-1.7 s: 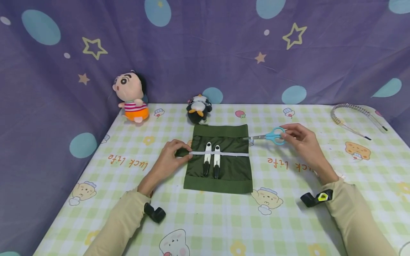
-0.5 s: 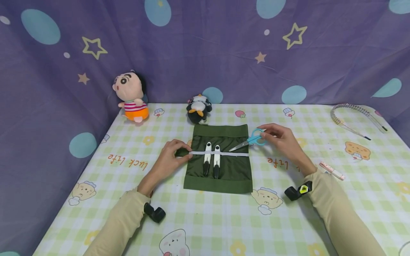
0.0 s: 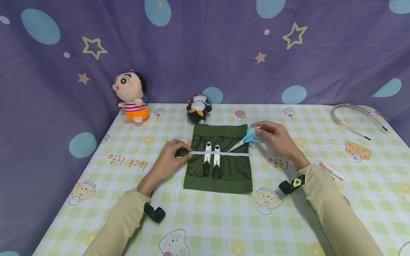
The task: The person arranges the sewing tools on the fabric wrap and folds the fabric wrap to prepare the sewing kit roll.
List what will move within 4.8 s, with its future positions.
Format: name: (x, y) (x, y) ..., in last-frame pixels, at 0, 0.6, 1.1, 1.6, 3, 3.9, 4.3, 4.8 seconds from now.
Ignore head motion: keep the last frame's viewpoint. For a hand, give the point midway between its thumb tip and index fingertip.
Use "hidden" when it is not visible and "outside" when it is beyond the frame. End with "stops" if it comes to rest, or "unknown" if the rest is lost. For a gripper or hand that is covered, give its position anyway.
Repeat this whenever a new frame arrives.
blue-handled scissors: (243, 142) (239, 141) (235, 144) (233, 146) (230, 150) stops
right hand: (249, 127) (242, 126) (235, 127) (232, 128) (225, 133) (222, 137) stops

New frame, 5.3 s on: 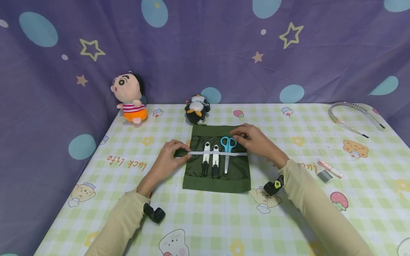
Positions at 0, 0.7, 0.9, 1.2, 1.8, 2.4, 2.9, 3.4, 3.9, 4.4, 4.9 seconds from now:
white and pink marking pen: (330, 169) (330, 169) (330, 169) (330, 169) (330, 169) (329, 168) (330, 168) (330, 166) (327, 161) (318, 153) (299, 146)
right hand: (227, 136) (269, 135) (286, 135) (305, 141) (332, 160) (335, 172) (334, 174) (338, 169) (334, 161) (325, 153) (306, 144)

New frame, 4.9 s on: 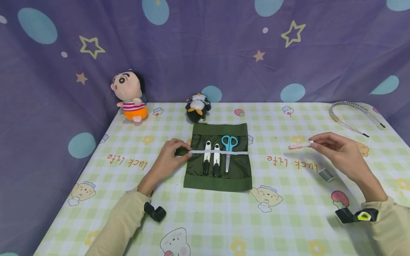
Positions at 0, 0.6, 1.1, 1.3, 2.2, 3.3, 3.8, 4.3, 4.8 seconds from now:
white and pink marking pen: (301, 145) (274, 137) (259, 131) (252, 130) (223, 131) (202, 140) (198, 141) stops
right hand: (307, 143) (278, 134) (262, 127) (255, 126) (224, 125) (200, 134) (196, 133) (193, 134) (191, 135)

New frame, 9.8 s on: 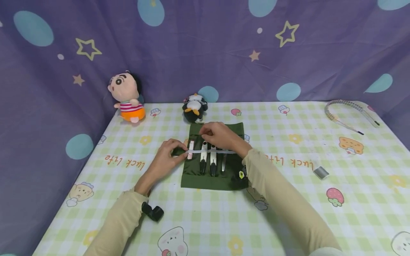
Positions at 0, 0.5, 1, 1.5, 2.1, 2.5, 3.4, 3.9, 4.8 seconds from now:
gray thread spool: (321, 172) (321, 172) (321, 172) (321, 172) (321, 172) (321, 172) (295, 161) (272, 152) (245, 145)
right hand: (196, 136) (225, 135) (264, 139) (300, 149) (319, 165) (319, 174) (292, 161) (269, 150) (242, 142)

